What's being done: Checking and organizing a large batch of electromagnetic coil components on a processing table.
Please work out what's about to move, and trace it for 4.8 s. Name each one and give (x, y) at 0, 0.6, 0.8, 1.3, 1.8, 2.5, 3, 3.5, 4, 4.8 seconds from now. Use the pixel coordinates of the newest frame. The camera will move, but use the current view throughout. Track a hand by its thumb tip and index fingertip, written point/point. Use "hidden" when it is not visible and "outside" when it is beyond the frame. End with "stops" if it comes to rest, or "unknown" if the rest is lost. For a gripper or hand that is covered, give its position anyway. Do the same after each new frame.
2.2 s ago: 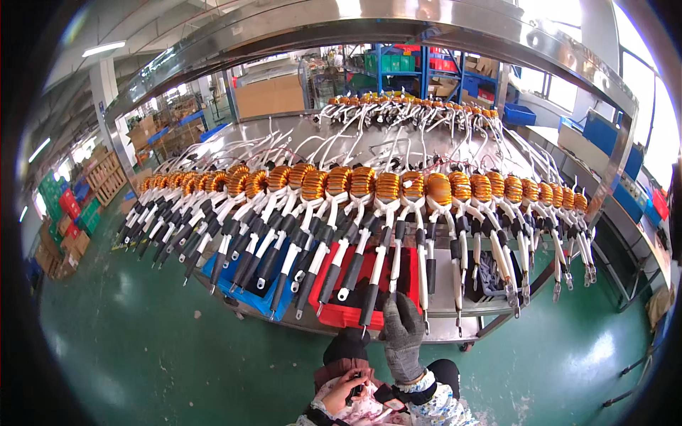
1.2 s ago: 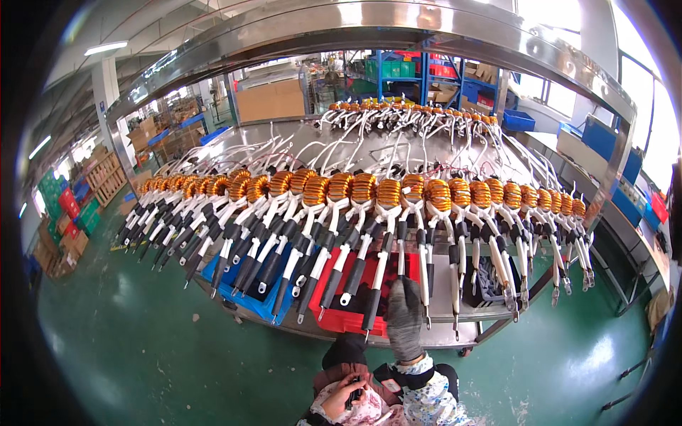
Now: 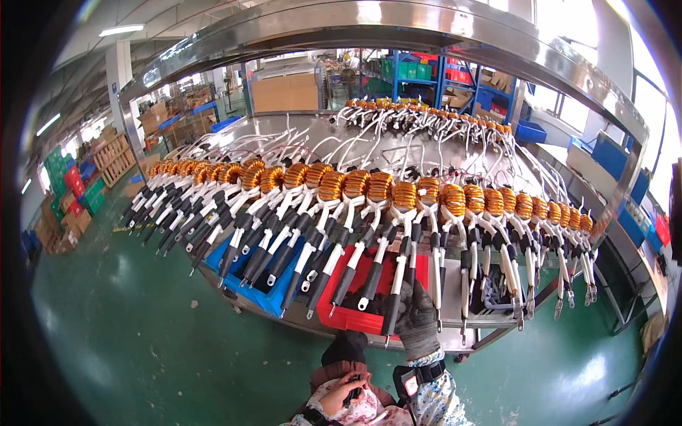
bunch of black sleeves: (353, 392) (355, 391) (358, 390) (368, 373) (395, 317) (385, 320) (388, 318) (388, 319) (388, 320) (402, 352)
black sleeve: hidden hidden hidden hidden (432, 338) (407, 340) (429, 324) (421, 315) (428, 304) (423, 311)
left hand: (362, 382)/(368, 378) (360, 382)/(368, 376) (362, 380)/(368, 377) (377, 367)/(381, 369) (405, 295)/(418, 305) (390, 298)/(396, 313) (395, 299)/(401, 313) (393, 299)/(400, 310) (394, 300)/(403, 312) (409, 328)/(422, 331)
right hand: (423, 280)/(411, 289) (424, 276)/(410, 272) (426, 278)/(407, 273) (381, 364)/(377, 358) (451, 338)/(427, 333) (410, 335)/(393, 339) (430, 313)/(422, 323) (427, 305)/(407, 316) (433, 304)/(418, 316) (410, 345)/(427, 325)

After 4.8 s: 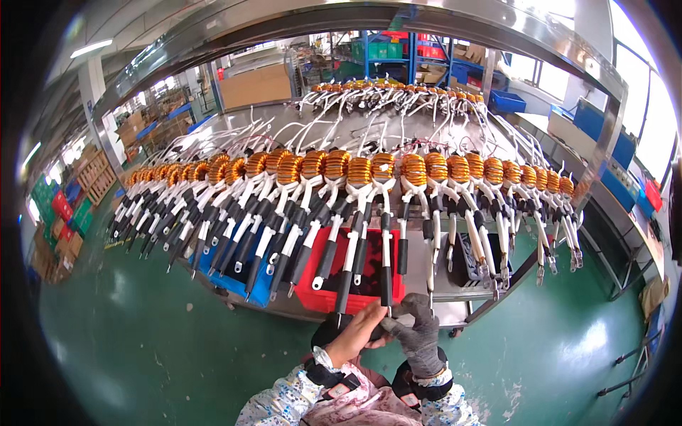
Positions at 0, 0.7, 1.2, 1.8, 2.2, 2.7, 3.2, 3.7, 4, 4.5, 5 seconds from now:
bunch of black sleeves: (377, 331) (378, 311) (371, 301) (376, 303) (375, 301) (377, 305) (380, 321) (394, 327) (363, 340) (357, 358) (352, 372)
black sleeve: hidden (427, 319) (399, 315) (430, 303) (430, 299) (425, 290) (423, 302) stops
black sleeve: hidden hidden hidden hidden hidden hidden hidden hidden (444, 276) (442, 266) (443, 251)
left hand: (381, 305)/(396, 307) (399, 273)/(396, 289) (386, 273)/(393, 288) (389, 278)/(396, 292) (388, 280)/(396, 293) (389, 283)/(399, 294) (378, 294)/(401, 295) (402, 307)/(411, 300) (374, 324)/(381, 320) (366, 396)/(374, 389) (359, 363)/(367, 358)
right hand: (384, 323)/(399, 302) (434, 325)/(421, 318) (411, 313)/(394, 313) (439, 299)/(427, 306) (435, 290)/(430, 304) (440, 287)/(424, 307) (413, 309)/(405, 306) (405, 322)/(414, 311) (452, 279)/(443, 278) (444, 270)/(439, 267) (436, 267)/(442, 247)

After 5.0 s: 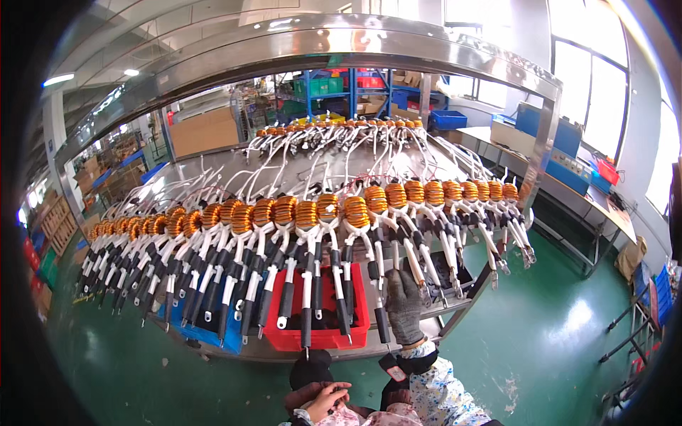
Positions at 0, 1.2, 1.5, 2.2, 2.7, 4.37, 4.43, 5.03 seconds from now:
bunch of black sleeves: (337, 403) (340, 406) (341, 406) (339, 399) (339, 400) (358, 371) stops
black sleeve: (395, 276) (407, 275) (405, 270) (404, 264) (405, 261) hidden hidden hidden
black sleeve: hidden hidden hidden hidden hidden (382, 304) (381, 302) (388, 288)
left hand: (341, 392)/(348, 387) (343, 393)/(348, 389) (344, 393)/(349, 388) (341, 391)/(347, 391) (341, 391)/(348, 391) (365, 361)/(383, 361) stops
right hand: (392, 292)/(393, 272) (412, 271)/(402, 282) (419, 269)/(411, 276) (411, 270)/(401, 277) (419, 265)/(405, 270) (392, 309)/(383, 308) (387, 308)/(381, 307) (391, 289)/(391, 287)

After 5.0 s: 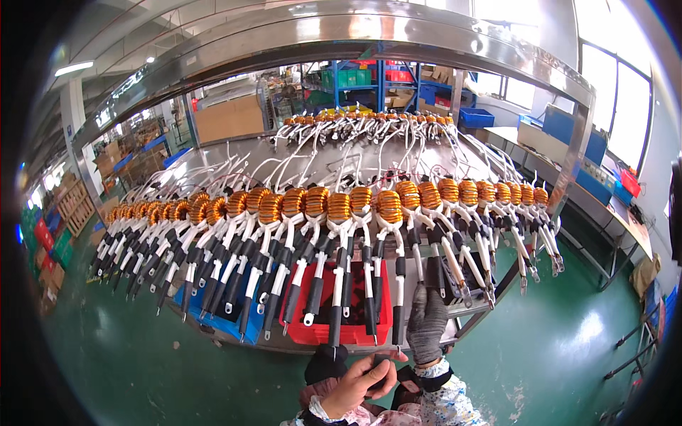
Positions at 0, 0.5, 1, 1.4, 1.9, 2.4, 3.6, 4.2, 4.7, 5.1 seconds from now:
bunch of black sleeves: (378, 373) (379, 374) (382, 375) (380, 372) (388, 381) hidden (359, 400) (365, 401) stops
black sleeve: (421, 288) (421, 278) (415, 270) (413, 284) stops
left hand: (386, 362)/(405, 359) (388, 362)/(406, 360) (389, 364)/(408, 358) (376, 355)/(405, 369) (388, 358)/(409, 369) outside/(374, 423) (362, 399)/(367, 394) (369, 404)/(373, 398) (368, 398)/(373, 395) (373, 405)/(377, 400)
right hand: (422, 289)/(421, 286) (421, 285)/(410, 293) (415, 282)/(409, 287) (409, 320)/(402, 310) (435, 341)/(432, 333) (463, 298)/(460, 289) (472, 287)/(474, 282) (466, 279)/(458, 281) (476, 281)/(472, 286) (462, 282)/(467, 273)

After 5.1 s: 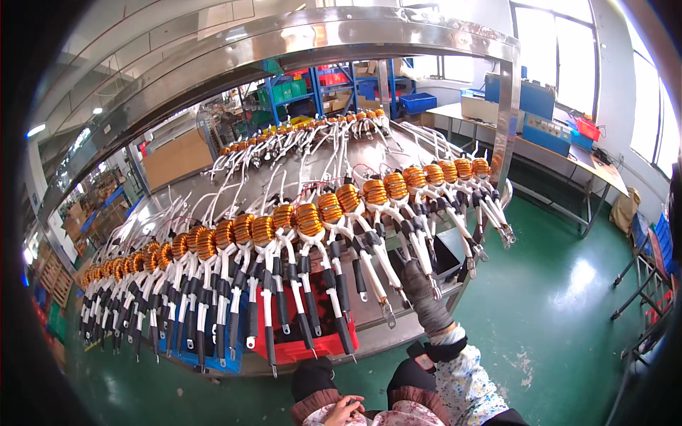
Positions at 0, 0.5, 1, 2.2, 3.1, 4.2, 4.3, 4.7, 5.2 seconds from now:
left hand: (361, 411)/(364, 405) (343, 409)/(354, 399) (351, 409)/(353, 397) (353, 387)/(361, 388) (355, 387)/(362, 388) (363, 381)/(370, 383) (366, 379)/(372, 379) (364, 381)/(369, 385) (369, 380)/(374, 381)
right hand: (409, 276)/(411, 266) (409, 269)/(401, 264) (416, 282)/(406, 276) (413, 301)/(407, 311) (422, 299)/(416, 291) (411, 277)/(407, 264) (410, 277)/(408, 264) (399, 319)/(402, 304) (366, 372)/(364, 357)

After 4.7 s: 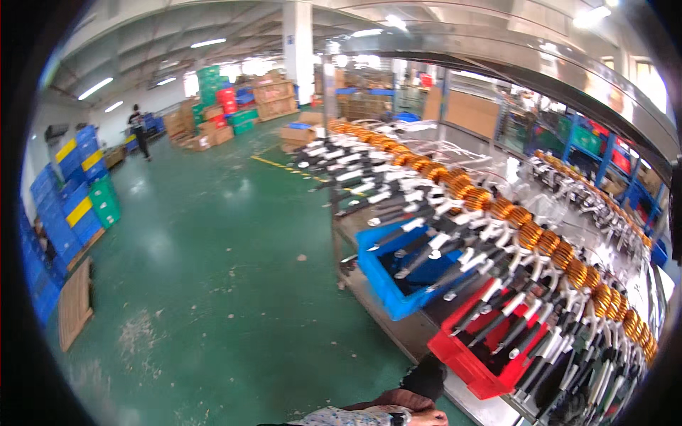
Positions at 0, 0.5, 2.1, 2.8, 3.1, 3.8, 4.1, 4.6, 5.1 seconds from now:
bunch of black sleeves: hidden hidden (436, 421) outside (430, 422) (426, 420) stops
black sleeve: hidden hidden hidden (542, 420) (557, 421) (549, 420) (557, 416) (569, 404) (575, 400)
left hand: (447, 420)/(442, 425) (447, 422)/(446, 425) (441, 416)/(445, 421) outside (438, 419)/outside (432, 420)/outside stops
right hand: (539, 416)/(551, 408) (479, 425)/(489, 414) (566, 387)/(583, 376) outside/(536, 418) outside/(553, 421) (558, 419)/(547, 414) (566, 418)/(552, 415) (568, 402)/(571, 403) (587, 402)/(576, 406)

